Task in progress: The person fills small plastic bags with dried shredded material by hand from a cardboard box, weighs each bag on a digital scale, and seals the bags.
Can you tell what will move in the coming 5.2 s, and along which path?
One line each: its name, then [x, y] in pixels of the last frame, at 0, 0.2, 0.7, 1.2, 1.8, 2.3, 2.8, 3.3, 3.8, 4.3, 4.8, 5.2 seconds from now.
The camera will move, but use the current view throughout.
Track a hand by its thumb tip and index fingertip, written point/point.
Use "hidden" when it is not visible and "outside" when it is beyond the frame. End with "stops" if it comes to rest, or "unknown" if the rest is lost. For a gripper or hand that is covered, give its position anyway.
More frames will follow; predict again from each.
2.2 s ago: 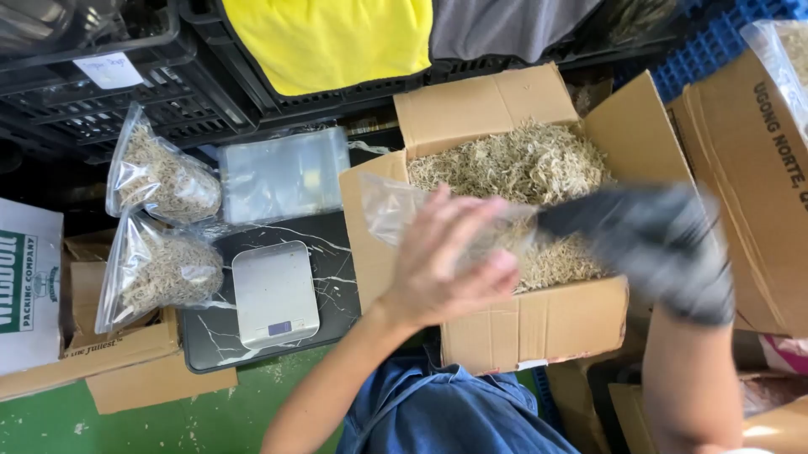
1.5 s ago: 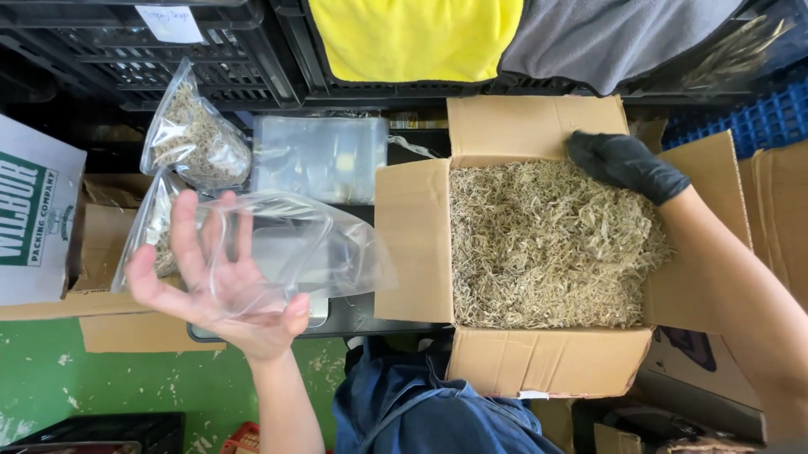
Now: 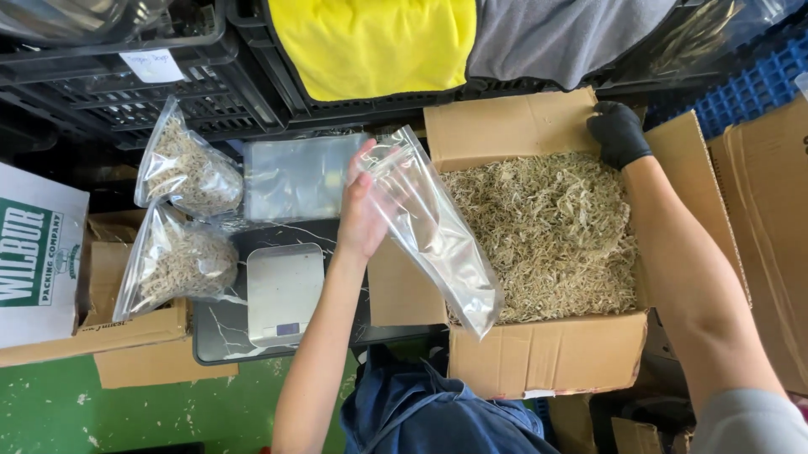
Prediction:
clear plastic zip bag: [432, 233] [421, 229] [437, 195] [499, 186] [523, 192] [563, 211] [565, 210] [567, 206] [573, 213] [568, 201] [548, 204] [521, 195]
left hand: [367, 171]/[374, 140] [371, 177]/[369, 134] [417, 214]/[372, 114] [513, 234]/[501, 127] [538, 230]/[521, 151] [587, 260]/[594, 177] [591, 257]/[598, 160] [590, 257]/[579, 183] [600, 266]/[589, 184] [581, 250]/[569, 173] [570, 240]/[556, 163] [549, 223]/[526, 146]
right hand: [585, 115]/[593, 103] [573, 125]/[581, 106] [541, 207]/[527, 174] [558, 276]/[572, 187] [612, 239]/[607, 192] [614, 208]/[601, 176] [613, 208]/[600, 161] [677, 164]/[663, 136] [646, 177]/[629, 173] [578, 229]/[602, 166] [549, 231]/[562, 174] [575, 233]/[576, 182]

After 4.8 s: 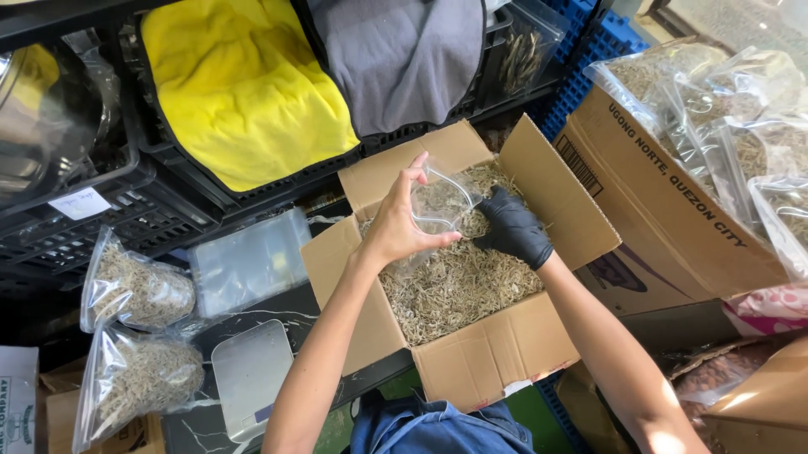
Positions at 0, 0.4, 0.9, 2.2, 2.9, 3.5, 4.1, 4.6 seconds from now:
clear plastic zip bag: [432, 217] [408, 217] [417, 213] [452, 214] [452, 217] [434, 219] [416, 212] [406, 214]
left hand: [460, 239]/[426, 184] [438, 231]/[398, 178] [446, 235]/[405, 178] [484, 247]/[456, 183] [487, 248]/[455, 192] [466, 243]/[427, 187] [451, 239]/[405, 184] [432, 235]/[382, 187]
right hand: [469, 242]/[461, 193] [481, 235]/[465, 194] [496, 231]/[482, 183] [474, 182]/[455, 161] [476, 185]/[472, 176] [466, 191]/[455, 179] [462, 181]/[453, 167] [496, 256]/[491, 216]

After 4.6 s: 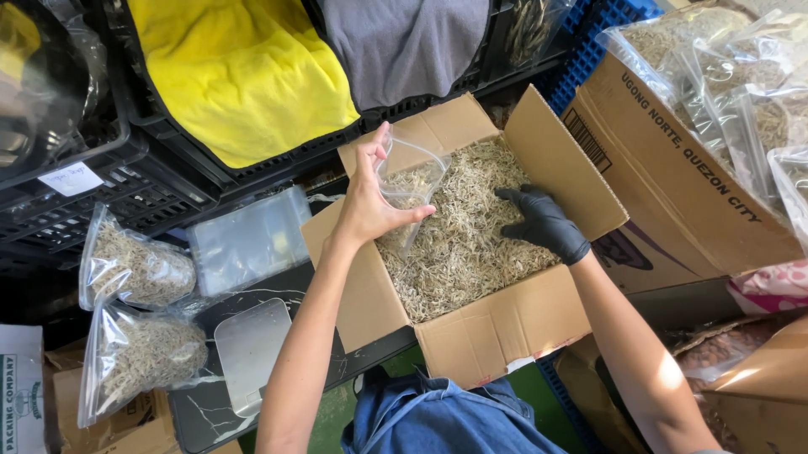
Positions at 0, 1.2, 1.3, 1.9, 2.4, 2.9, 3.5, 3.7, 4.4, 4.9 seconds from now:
clear plastic zip bag: [408, 189] [446, 188] [452, 191] [453, 194] [450, 191] [434, 193] [426, 190] [434, 193] [439, 191] [426, 200]
left hand: [435, 211]/[383, 161] [483, 223]/[445, 161] [490, 228]/[455, 164] [489, 221]/[454, 158] [482, 220]/[445, 161] [466, 215]/[426, 158] [458, 215]/[415, 159] [467, 219]/[425, 160] [464, 218]/[426, 165] [461, 218]/[418, 165]
right hand: [500, 235]/[494, 193] [514, 183]/[506, 134] [511, 181]/[502, 132] [470, 191]/[445, 143] [486, 139]/[469, 122] [467, 276]/[456, 233] [495, 222]/[477, 201] [501, 191]/[480, 161] [476, 155]/[460, 146] [434, 188]/[422, 175]

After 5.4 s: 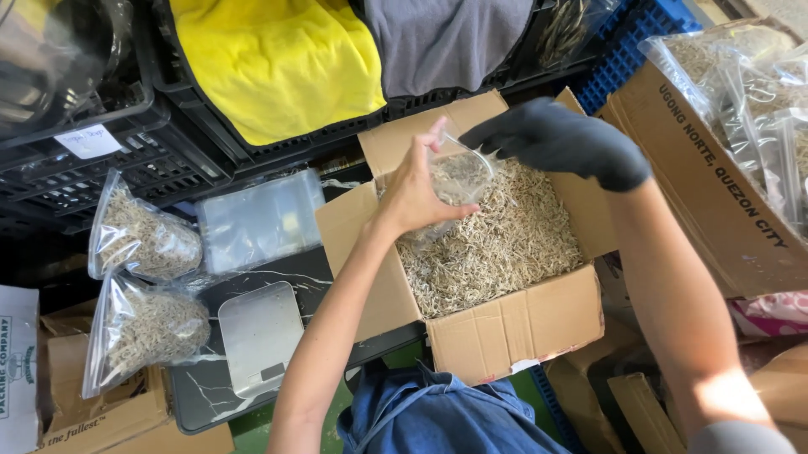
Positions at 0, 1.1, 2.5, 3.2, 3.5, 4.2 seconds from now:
clear plastic zip bag: [452, 184] [433, 184] [483, 186] [477, 183] [475, 185] [457, 191]
left hand: [484, 214]/[440, 154] [460, 201]/[413, 147] [514, 220]/[483, 134] [507, 212]/[473, 158] [511, 216]/[477, 157] [502, 215]/[468, 161]
right hand: [504, 143]/[465, 140] [497, 206]/[491, 166] [513, 188]/[486, 92] [533, 144]/[525, 89] [490, 190]/[488, 143] [486, 175]/[469, 159]

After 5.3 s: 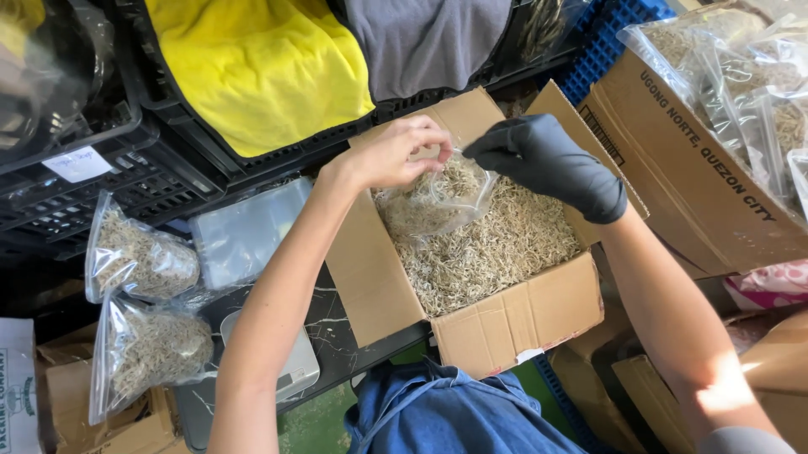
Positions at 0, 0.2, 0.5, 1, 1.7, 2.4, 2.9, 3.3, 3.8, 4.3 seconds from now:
clear plastic zip bag: [436, 195] [431, 190] [424, 184] [426, 155] [382, 178] [233, 334] [227, 339] stops
left hand: [441, 163]/[442, 162] [438, 128]/[437, 132] [435, 148]/[449, 136] [440, 145]/[432, 143] [395, 214]/[353, 156] [246, 357]/[210, 341] [210, 378]/[143, 369] [209, 386]/[175, 385] [372, 306]/[371, 295] [400, 292]/[403, 284]
right hand: [470, 166]/[468, 155] [475, 155]/[478, 103] [468, 170]/[485, 113] [427, 209]/[479, 135] [390, 229]/[391, 150] [250, 360]/[247, 323] [264, 349]/[220, 266] [258, 324]/[239, 259] [413, 193]/[413, 169] [428, 225]/[423, 206]

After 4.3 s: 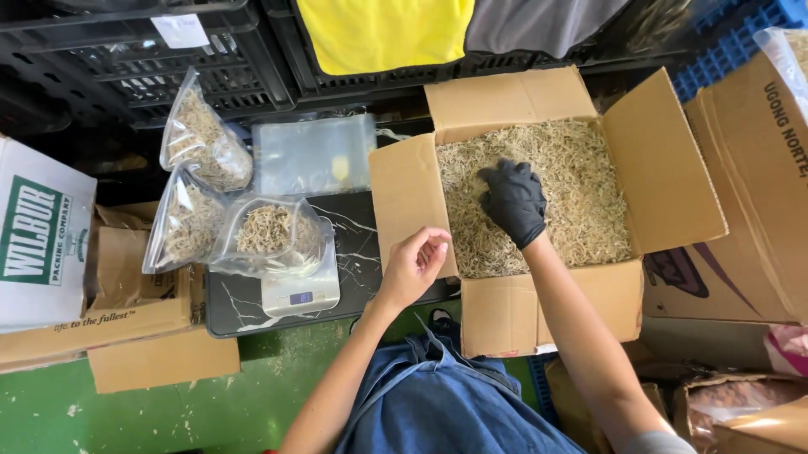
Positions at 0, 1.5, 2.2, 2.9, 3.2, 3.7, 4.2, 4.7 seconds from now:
clear plastic zip bag: [273, 237] [273, 237] [273, 237] [477, 127] [511, 148] [531, 160] [527, 163] [539, 156]
handful of dried shreds: hidden hidden [463, 192] [565, 158] [597, 144] [628, 72] [572, 122] hidden
left hand: [443, 245]/[448, 238] [452, 249]/[434, 214] [317, 258]/[291, 234] [442, 127]/[445, 135] [500, 128]/[499, 133] [552, 131]/[550, 135] [549, 135]/[543, 139] [552, 138]/[550, 140]
right hand: [479, 195]/[480, 175] [436, 197]/[435, 175] [462, 203]/[450, 184] [551, 165]/[558, 137] [581, 156]/[595, 126] [615, 91]/[629, 48] [561, 138]/[552, 101] [614, 114]/[594, 84]

